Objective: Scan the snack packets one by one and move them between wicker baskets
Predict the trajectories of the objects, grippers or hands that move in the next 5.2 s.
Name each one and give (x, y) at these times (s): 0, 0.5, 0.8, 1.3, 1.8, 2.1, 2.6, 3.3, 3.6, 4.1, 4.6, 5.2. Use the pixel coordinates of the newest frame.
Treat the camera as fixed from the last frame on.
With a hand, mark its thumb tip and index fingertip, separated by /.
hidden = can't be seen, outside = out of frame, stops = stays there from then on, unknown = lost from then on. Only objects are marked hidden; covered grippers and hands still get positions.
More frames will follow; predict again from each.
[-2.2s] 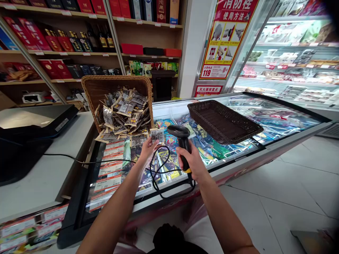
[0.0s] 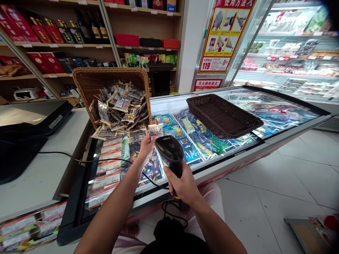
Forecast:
black and yellow barcode scanner: (172, 156) (175, 155) (189, 150) (207, 149) (227, 153) (214, 149) (199, 150) (192, 150) (191, 147) (183, 140) (189, 140) (232, 145)
small clear snack packet: (156, 131) (156, 130) (165, 128) (189, 122) (219, 117) (221, 120) stops
small clear snack packet: hidden hidden hidden hidden hidden hidden hidden (141, 114) (168, 124) (167, 134) (172, 129) (223, 113)
left hand: (160, 137)/(158, 135) (159, 137)/(156, 135) (166, 133)/(162, 133) (189, 127)/(184, 126) (217, 112)/(215, 112) (191, 114)/(191, 114) (131, 121)/(128, 118) (142, 123)/(139, 123) (170, 133)/(166, 134) (174, 138)/(169, 137) (176, 137)/(172, 136) (221, 119)/(218, 118)
right hand: (160, 167)/(167, 165) (164, 166)/(170, 164) (179, 157)/(185, 155) (197, 156)/(200, 156) (216, 158)/(218, 160) (204, 154)/(208, 157) (190, 157)/(194, 158) (182, 159)/(187, 155) (183, 155)/(186, 153) (175, 148)/(180, 147) (182, 146)/(185, 147) (224, 146)/(223, 147)

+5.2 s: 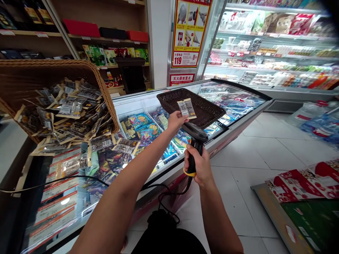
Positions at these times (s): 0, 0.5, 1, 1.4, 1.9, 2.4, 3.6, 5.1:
black and yellow barcode scanner: (195, 141) (198, 142) (192, 142) (175, 147) (164, 150) (158, 153) (170, 137) (185, 151)
small clear snack packet: (186, 109) (189, 125) stops
small clear snack packet: (126, 146) (126, 146) (126, 146) (127, 147) (134, 136) (132, 134) (150, 140) (185, 124)
left hand: (188, 115)/(186, 114) (186, 127)/(191, 125) (182, 132)/(185, 123) (131, 152)/(131, 143) (136, 135)/(132, 138) (137, 136)/(131, 138) (153, 145)/(149, 143) (182, 119)/(179, 117)
right hand: (186, 143)/(188, 143) (189, 145)/(192, 144) (182, 147)/(186, 147) (166, 152)/(171, 151) (155, 157)/(161, 155) (150, 160)/(157, 159) (156, 144)/(166, 140) (172, 157)/(178, 157)

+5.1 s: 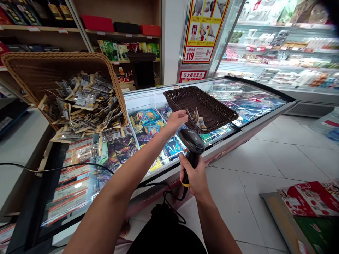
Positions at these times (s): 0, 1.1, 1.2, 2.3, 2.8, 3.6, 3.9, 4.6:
black and yellow barcode scanner: (192, 148) (167, 151) (164, 153) (181, 153) (186, 152) (158, 155) (155, 159) (185, 149)
small clear snack packet: (112, 135) (132, 131) (134, 129) (168, 114) (202, 122) stops
small clear snack packet: hidden hidden hidden hidden hidden (122, 141) (132, 136) (190, 109)
left hand: (191, 116)/(188, 113) (138, 131)/(129, 129) (138, 129)/(133, 130) (169, 115)/(164, 115) (160, 127)/(158, 127) (125, 134)/(115, 133) (134, 131)/(127, 130) (183, 107)/(180, 106)
right hand: (179, 153)/(184, 154) (153, 160)/(162, 157) (152, 162)/(160, 158) (168, 160)/(174, 160) (174, 157)/(179, 156) (147, 167)/(155, 161) (145, 173)/(153, 164) (173, 156)/(178, 156)

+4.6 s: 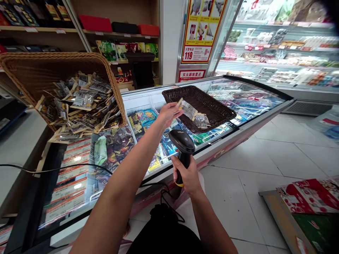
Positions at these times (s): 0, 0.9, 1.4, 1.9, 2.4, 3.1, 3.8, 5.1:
black and yellow barcode scanner: (183, 149) (166, 151) (163, 153) (163, 153) (154, 160) (186, 149) (167, 151) (154, 158)
small clear snack packet: (187, 109) (201, 116) (201, 116) (201, 116) (201, 116) hidden hidden hidden
small clear snack packet: hidden (90, 119) (129, 128) (129, 137) (127, 139) (189, 106) (194, 115) (194, 115)
left hand: (181, 107)/(178, 105) (99, 124)/(99, 126) (130, 130)/(128, 134) (128, 133)/(124, 132) (128, 131)/(121, 131) (184, 99)/(178, 99) unknown
right hand: (171, 156)/(176, 156) (153, 160)/(161, 158) (149, 165)/(158, 159) (149, 165)/(158, 160) (142, 176)/(152, 167) (172, 156)/(177, 156) (152, 163)/(162, 158) (142, 172)/(152, 165)

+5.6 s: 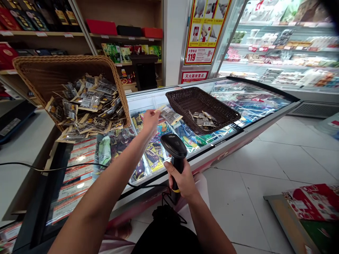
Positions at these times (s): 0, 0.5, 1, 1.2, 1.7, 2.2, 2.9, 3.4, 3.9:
black and yellow barcode scanner: (176, 152) (181, 150) (160, 150) (155, 146) (159, 155) (165, 154) (186, 149) (161, 144) (150, 141)
small clear snack packet: (169, 114) (195, 114) (195, 114) (195, 114) (195, 114) (195, 114) hidden hidden hidden
small clear snack packet: hidden hidden (113, 126) (118, 121) (140, 131) (148, 129) (195, 113) stops
left hand: (161, 110)/(157, 111) (159, 114)/(159, 113) (115, 133)/(120, 126) (116, 123)/(117, 122) (134, 124)/(132, 125) (145, 125)/(143, 126) (185, 106)/(182, 98) (117, 122)/(116, 121) (109, 124)/(105, 127)
right hand: (162, 163)/(169, 160) (170, 158)/(174, 158) (148, 160)/(156, 156) (144, 160)/(152, 153) (150, 168)/(157, 161) (156, 169)/(163, 160) (176, 157)/(180, 155) (150, 156)/(157, 151) (139, 154)/(149, 147)

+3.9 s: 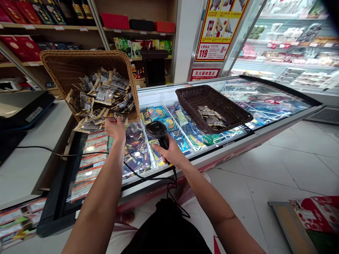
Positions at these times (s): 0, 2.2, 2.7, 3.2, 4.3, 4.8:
black and yellow barcode scanner: (159, 135) (177, 111) (175, 112) (174, 114) (168, 118) (163, 122)
small clear snack packet: (114, 119) (167, 88) (194, 105) stops
left hand: (120, 117)/(116, 119) (169, 94)/(165, 93) (145, 103)/(144, 103) (116, 120)/(104, 122) (117, 107)/(127, 109) (128, 110)/(129, 111)
right hand: (149, 147)/(158, 141) (170, 115)/(172, 117) (171, 116)/(170, 116) (168, 118)/(168, 117) (164, 126)/(164, 124) (159, 131)/(162, 129)

